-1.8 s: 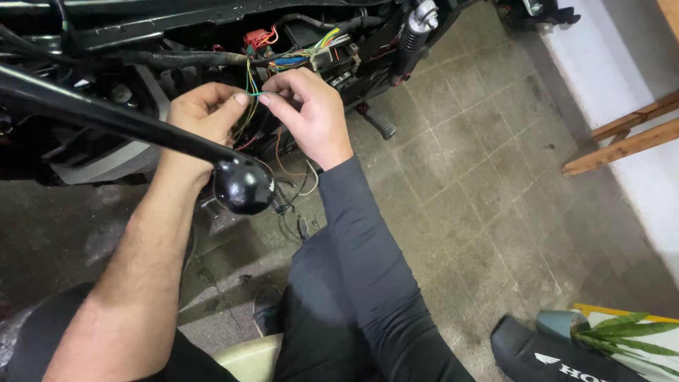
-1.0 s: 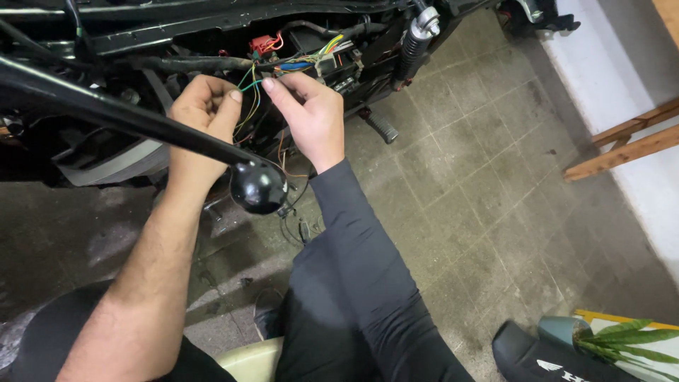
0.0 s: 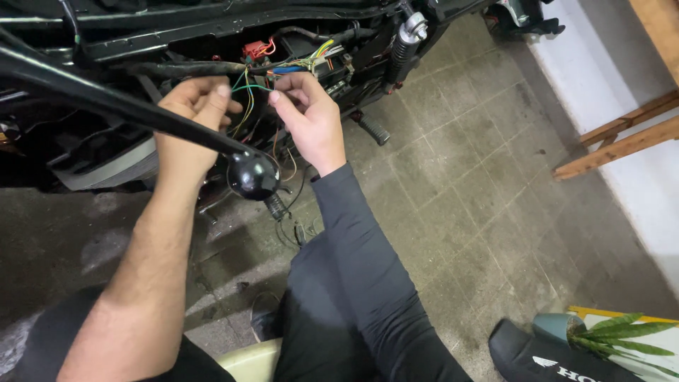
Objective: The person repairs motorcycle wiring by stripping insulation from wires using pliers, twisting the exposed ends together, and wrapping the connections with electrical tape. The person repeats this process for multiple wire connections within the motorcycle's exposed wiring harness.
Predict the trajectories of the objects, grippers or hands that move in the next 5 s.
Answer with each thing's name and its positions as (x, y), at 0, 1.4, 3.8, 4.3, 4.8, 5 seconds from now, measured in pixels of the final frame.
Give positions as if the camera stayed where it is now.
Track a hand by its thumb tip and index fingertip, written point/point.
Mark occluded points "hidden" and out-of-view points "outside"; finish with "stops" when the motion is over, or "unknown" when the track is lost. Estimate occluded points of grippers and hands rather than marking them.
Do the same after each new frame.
green wire: (250, 86) hidden hidden (185, 177) stops
blue-handled diagonal cutters: hidden hidden (351, 293) (569, 231) outside (356, 373)
roll of black electrical tape: hidden hidden hidden hidden outside (134, 366)
right hand: (274, 94)/(279, 84) (385, 219)/(389, 215) (347, 311)/(349, 307) (543, 240)/(514, 236) (361, 330)/(354, 319) (337, 330)/(336, 318)

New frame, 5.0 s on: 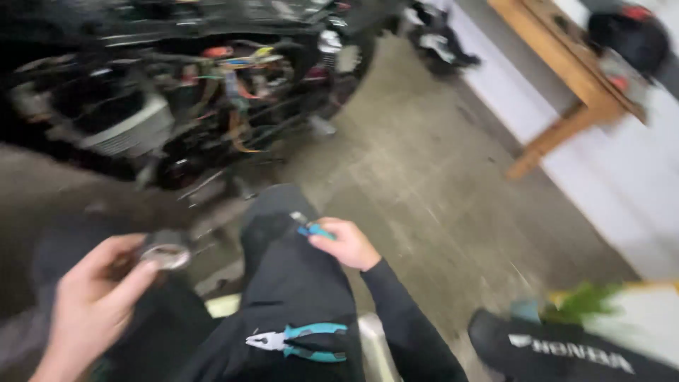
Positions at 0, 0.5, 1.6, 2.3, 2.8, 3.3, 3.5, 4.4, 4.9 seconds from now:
blue-handled diagonal cutters: (314, 228) (297, 272) (289, 278) stops
roll of black electrical tape: (165, 251) (199, 250) (212, 256) (217, 277) (233, 278) (232, 275) (230, 276) (238, 275) (239, 279)
left hand: (148, 273)/(148, 250) (188, 267)/(184, 242) (196, 270)/(225, 262) (204, 280)/(206, 258) (216, 298)/(207, 267) (221, 294)/(212, 273) (222, 295)/(211, 277) (223, 290)/(212, 279) (217, 288)/(214, 277)
right hand: (313, 247)/(313, 244) (314, 288)/(321, 269) (230, 282)/(226, 249) (228, 315)/(224, 282) (244, 278)/(231, 258) stops

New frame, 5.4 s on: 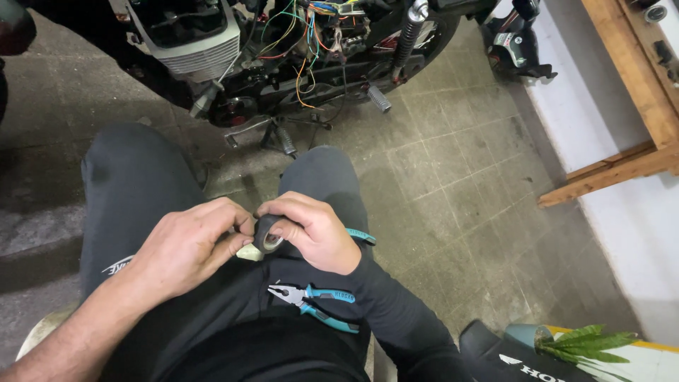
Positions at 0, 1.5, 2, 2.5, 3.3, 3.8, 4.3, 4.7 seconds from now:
blue-handled diagonal cutters: (359, 236) (359, 236) (359, 236) (322, 238) (297, 230) (284, 226) (281, 229) (321, 240)
roll of black electrical tape: (269, 233) (251, 221) (256, 226) (232, 209) (238, 228) (248, 235) (237, 236) (202, 267)
left hand: (245, 240)/(243, 228) (236, 221)/(230, 221) (251, 226)/(246, 212) (213, 196)/(212, 193) (232, 205)/(228, 207) (244, 222)/(236, 221) (246, 226)/(234, 218) (186, 276)/(179, 259)
right hand: (272, 227)/(264, 210) (264, 224)/(269, 208) (265, 222)/(269, 216) (325, 250)/(326, 208) (313, 255)/(317, 241) (294, 247)/(301, 226) (286, 240)/(296, 223) (321, 263)/(336, 245)

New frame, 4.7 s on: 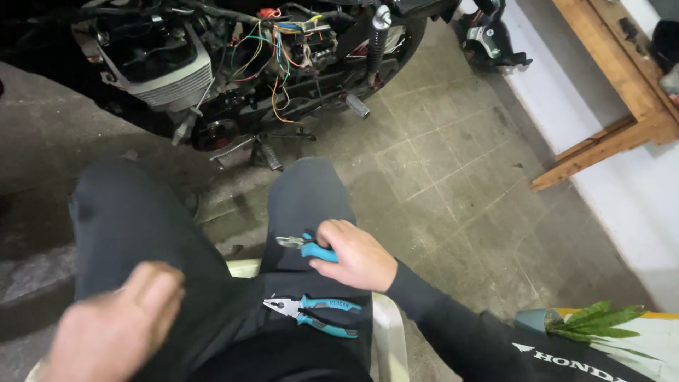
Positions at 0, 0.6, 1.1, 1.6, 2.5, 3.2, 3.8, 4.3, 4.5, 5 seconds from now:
blue-handled diagonal cutters: (310, 247) (323, 273) (323, 273) (323, 273) hidden hidden hidden hidden hidden hidden
roll of black electrical tape: (195, 285) (151, 333) (151, 333) hidden hidden hidden hidden hidden hidden hidden
short strip of black tape: hidden (224, 208) (248, 177) (281, 70) (280, 53) hidden hidden hidden hidden hidden
left hand: (182, 296)/(174, 281) (203, 226)/(206, 226) (234, 188)/(238, 187) (247, 60)/(234, 38) (258, 46)/(254, 43) (250, 62)/(240, 50) (251, 50)/(237, 44) (253, 50)/(241, 41) (254, 50)/(244, 42) (248, 46)/(241, 42)
right hand: (312, 269)/(324, 250) (302, 230)/(304, 209) (263, 176)/(264, 166) (294, 64)/(285, 62) (286, 56)/(287, 47) (267, 25)/(260, 26) (262, 36)/(254, 31) (254, 29)/(260, 24) (251, 26)/(257, 22) (268, 42)/(262, 29)

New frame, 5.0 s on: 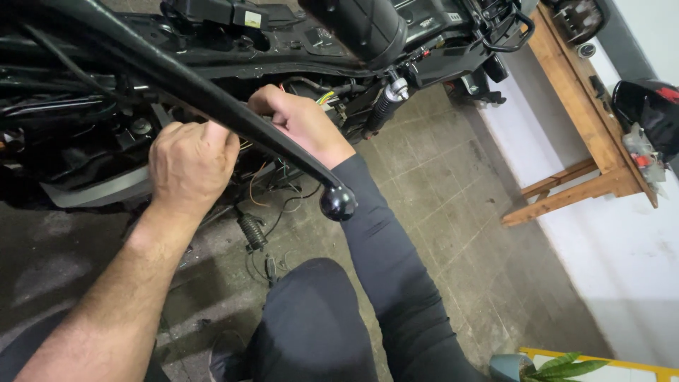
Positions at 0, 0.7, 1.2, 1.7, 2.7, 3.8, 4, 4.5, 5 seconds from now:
short strip of black tape: hidden hidden (229, 145) (244, 144) hidden hidden hidden hidden hidden
left hand: (235, 131)/(225, 129) (238, 125)/(224, 128) (246, 143)/(229, 125) (237, 127)/(231, 127) (232, 130)/(234, 116) (240, 131)/(229, 124) (241, 131)/(231, 127) (243, 128)/(230, 127) (237, 134)/(235, 131)
right hand: (260, 126)/(252, 108) (252, 124)/(248, 109) (252, 125)/(246, 110) (249, 125)/(247, 115) (252, 121)/(248, 120) (262, 121)/(255, 104) (260, 122)/(256, 108) (261, 110)/(257, 102) (253, 118)/(251, 109)

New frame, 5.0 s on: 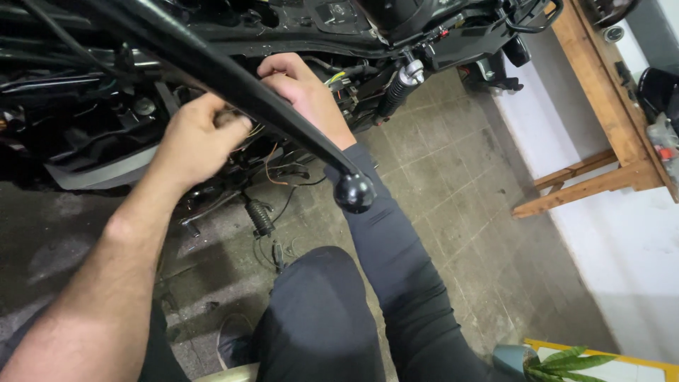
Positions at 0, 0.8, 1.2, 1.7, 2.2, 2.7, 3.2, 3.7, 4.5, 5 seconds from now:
left hand: (245, 116)/(243, 112) (254, 102)/(245, 110) (242, 110)/(229, 111) (246, 110)/(237, 110) (242, 112)/(233, 116) (244, 113)/(237, 107) (257, 111)/(247, 113) (233, 108)/(243, 127) (249, 107)/(244, 111) (245, 107)/(234, 109)
right hand: (262, 99)/(261, 89) (265, 101)/(267, 94) (262, 108)/(266, 98) (268, 105)/(271, 96) (259, 107)/(256, 98) (261, 104)/(261, 98) (261, 105)/(264, 99) (266, 104)/(263, 97) (265, 105)/(260, 91) (255, 205)/(247, 202)

